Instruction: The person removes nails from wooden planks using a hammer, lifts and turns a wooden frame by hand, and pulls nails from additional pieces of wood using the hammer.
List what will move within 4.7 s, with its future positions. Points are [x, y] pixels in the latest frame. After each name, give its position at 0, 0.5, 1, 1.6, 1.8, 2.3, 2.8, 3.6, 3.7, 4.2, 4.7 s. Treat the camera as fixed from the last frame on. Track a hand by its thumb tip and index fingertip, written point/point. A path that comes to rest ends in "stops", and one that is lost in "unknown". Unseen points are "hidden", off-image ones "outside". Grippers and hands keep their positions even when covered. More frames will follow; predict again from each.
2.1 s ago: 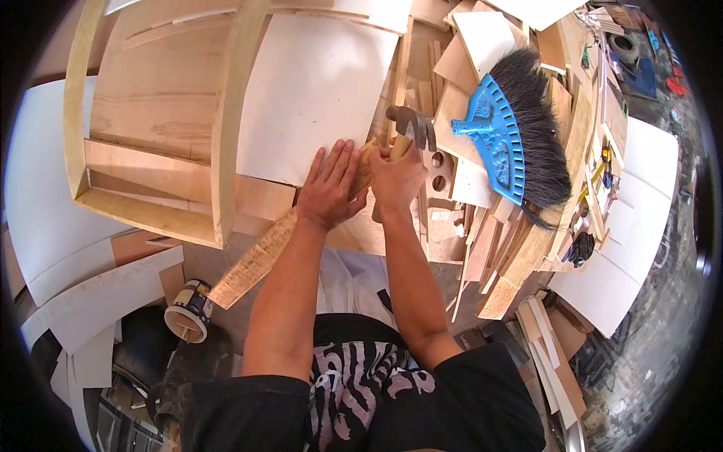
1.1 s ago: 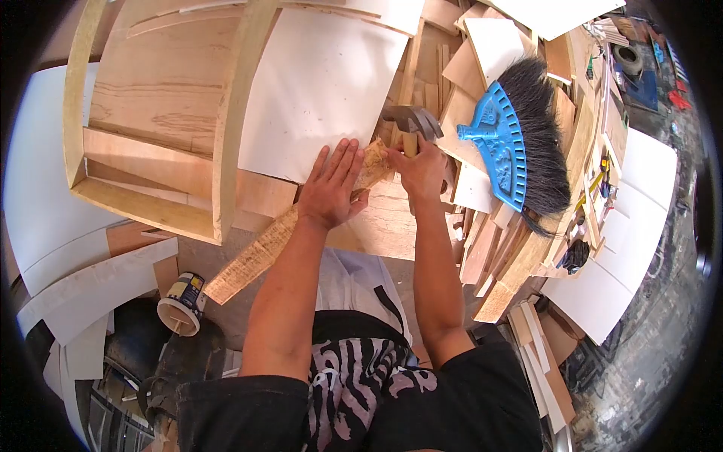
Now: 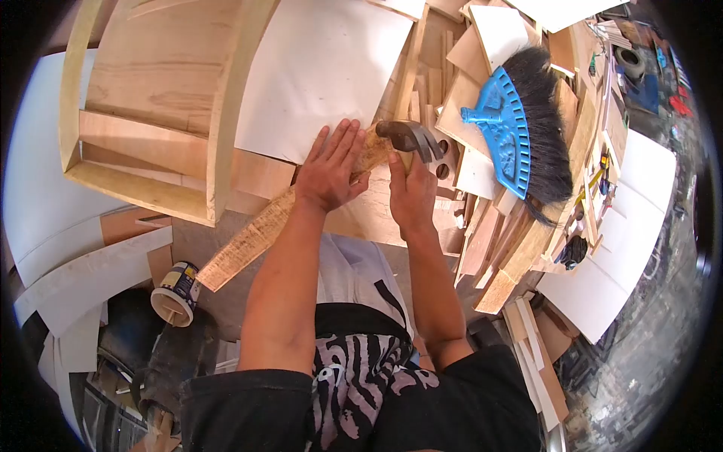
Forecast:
claw hammer with wooden handle: [409, 151] [437, 163] [418, 191] [464, 218] [483, 223] [544, 331] [545, 442] [521, 435] [523, 436] [511, 425] [524, 414]
rough speckled wooden plank: [287, 207] [288, 208] [285, 208] [296, 201] [328, 221] [343, 417] outside outside outside [394, 406] [395, 377]
left hand: [362, 173]/[361, 130] [363, 173]/[362, 129] [364, 177]/[359, 130] [368, 181]/[360, 137] [356, 210]/[354, 157] [331, 444]/[365, 377] outside outside/[432, 438] outside/[434, 446] [411, 402]/[416, 399] [402, 364]/[412, 382]
right hand: [390, 155]/[399, 157] [417, 158]/[431, 148] [402, 193]/[413, 184] [448, 222]/[449, 220] [469, 228]/[458, 232] [529, 342]/[544, 313] [547, 450]/[552, 433] outside/[498, 419] outside/[504, 416] outside/[518, 385] outside/[555, 362]

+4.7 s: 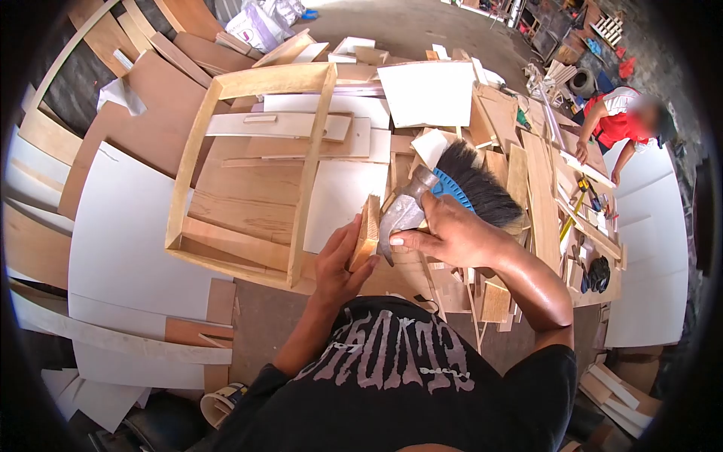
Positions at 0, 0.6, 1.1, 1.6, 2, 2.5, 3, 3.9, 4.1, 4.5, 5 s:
claw hammer with wooden handle: [407, 223] [412, 201] [427, 204] [459, 192] [425, 228] [428, 240] [424, 257] [450, 257] [453, 258] [443, 263] [447, 261]
rough speckled wooden plank: [365, 245] [372, 230] [330, 220] [348, 223] [338, 221] [325, 230] [319, 226] [251, 221] [274, 268] [307, 299] [313, 302]
left hand: [375, 258]/[357, 216] [381, 247]/[367, 205] [341, 228]/[341, 204] [357, 226]/[358, 208] [338, 218]/[354, 201] [317, 228]/[341, 206] [298, 220]/[332, 183] [127, 231]/[175, 137] [117, 296]/[133, 212] [132, 360]/[127, 292] [161, 313]/[174, 318]
right hand: [394, 241]/[423, 214] [407, 222]/[416, 189] [427, 225]/[436, 195] [445, 196]/[464, 194] [421, 214]/[417, 222] [423, 251]/[438, 229] [410, 265]/[411, 266] [420, 259]/[437, 253] [434, 256]/[438, 258] [428, 262]/[426, 261] [430, 260]/[430, 255]

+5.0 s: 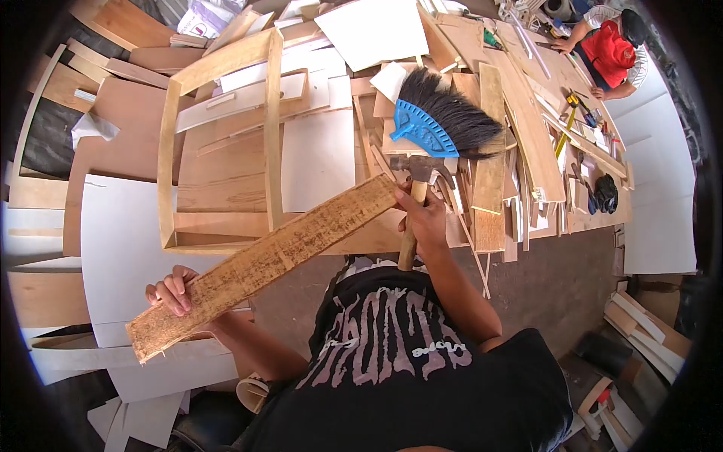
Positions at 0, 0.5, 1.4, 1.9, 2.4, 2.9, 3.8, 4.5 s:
claw hammer with wooden handle: [419, 190] [424, 186] [512, 226] [551, 276] [557, 253] [529, 206] [416, 201] [387, 176]
rough speckled wooden plank: [271, 257] [287, 238] [356, 170] [470, 141] [493, 124] [357, 73] [324, 216] [329, 204]
left hand: [146, 300]/[154, 301] [185, 295]/[188, 272] [250, 165]/[252, 148] [432, 108]/[421, 85] [486, 104]/[474, 86] [328, 58]/[324, 44] [327, 208]/[320, 196] [341, 190]/[334, 177]
right hand: [398, 192]/[400, 186] [404, 187]/[408, 180] [500, 213]/[501, 207] [551, 263]/[553, 260] [556, 243]/[555, 243] [527, 203]/[517, 203] [410, 200]/[408, 204] [378, 175]/[378, 180]

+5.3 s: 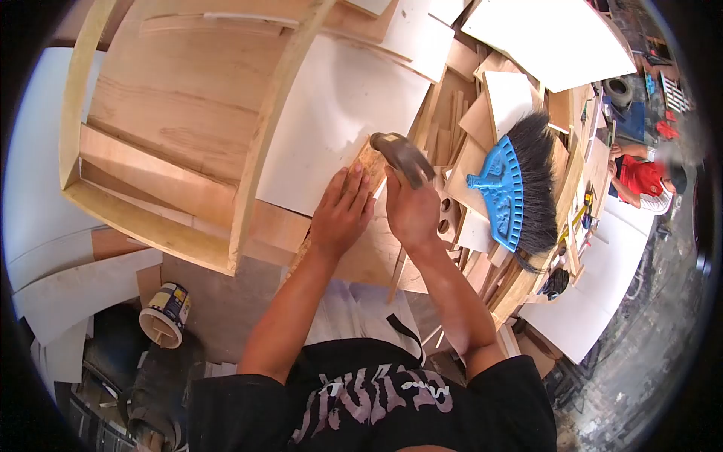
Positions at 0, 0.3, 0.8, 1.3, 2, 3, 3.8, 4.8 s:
claw hammer with wooden handle: [401, 167] [399, 168] [419, 174] [404, 170] [417, 176] [441, 231] [392, 228] hidden
rough speckled wooden plank: [337, 206] [336, 208] [341, 204] [344, 202] [350, 204] [353, 204] [355, 275] [480, 423]
left hand: [369, 199]/[366, 177] [371, 198]/[367, 175] [370, 197]/[367, 175] [372, 197]/[367, 176] [371, 197]/[369, 177] [373, 202]/[374, 177] [371, 267]/[387, 251] [504, 446]/outside
right hand: [385, 172]/[392, 164] [389, 173]/[394, 167] [404, 178]/[409, 167] [399, 179]/[404, 175] [404, 182]/[411, 182] [428, 236]/[432, 231] [390, 239]/[400, 226] [401, 400]/[434, 383]

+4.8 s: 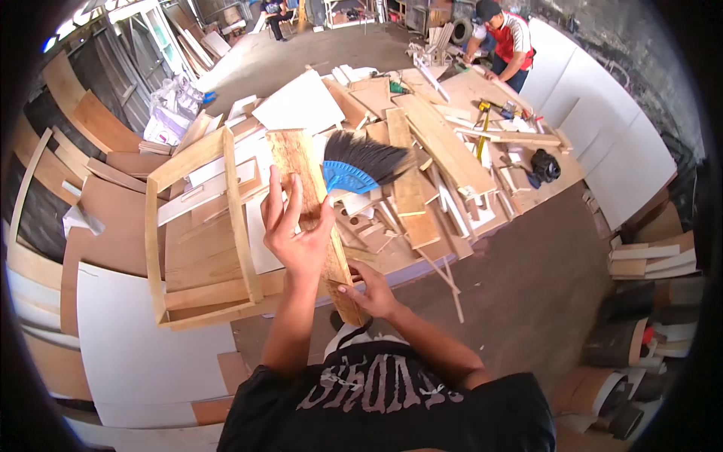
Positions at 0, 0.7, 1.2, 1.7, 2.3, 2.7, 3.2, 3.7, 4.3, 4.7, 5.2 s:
claw hammer with wooden handle: hidden [332, 247] [332, 247] [332, 247] [332, 247] [332, 247] [332, 247] [332, 247] [332, 249] [301, 250] [279, 254]
rough speckled wooden plank: [316, 220] [415, 174] [406, 165] [404, 163] [400, 156] stops
left hand: [324, 203]/[300, 175] [406, 209]/[383, 185] [406, 212]/[396, 194] [418, 222]/[401, 195] [377, 258]/[362, 245] [297, 297]/[287, 284] [276, 303]/[274, 295] [299, 277]/[295, 270] [302, 270]/[298, 264] [271, 275]/[267, 269] [206, 297]/[205, 291]
right hand: [340, 292]/[343, 260] [448, 235]/[450, 221] [416, 184]/[421, 169] [403, 174]/[412, 162] [380, 214]/[379, 203] [315, 272]/[314, 264] [304, 293]/[309, 284] [340, 263]/[347, 251] [337, 256]/[338, 245] [307, 261]/[310, 253] [288, 266]/[289, 251]

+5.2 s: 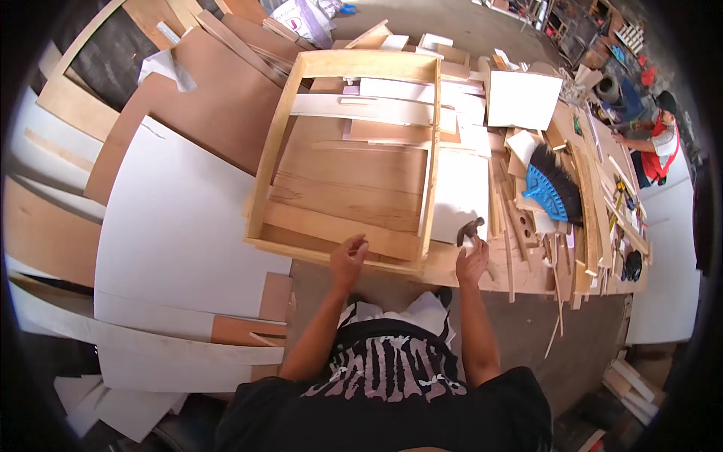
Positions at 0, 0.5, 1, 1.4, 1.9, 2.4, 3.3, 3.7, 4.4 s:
left hand: [365, 244]/[362, 235] [281, 217]/[274, 205] [263, 197]/[253, 185] [251, 180]/[249, 173] [249, 174]/[247, 167] [287, 244]/[289, 247] [320, 259]/[305, 257] [310, 259]/[307, 257] [251, 245]/[250, 241]
right hand: [464, 248]/[476, 235] [419, 216]/[437, 201] [426, 216]/[441, 203] [416, 222]/[430, 212] [391, 234]/[410, 231] [412, 206]/[431, 201] [425, 127]/[445, 111] [425, 130]/[441, 119] [437, 196]/[456, 187]

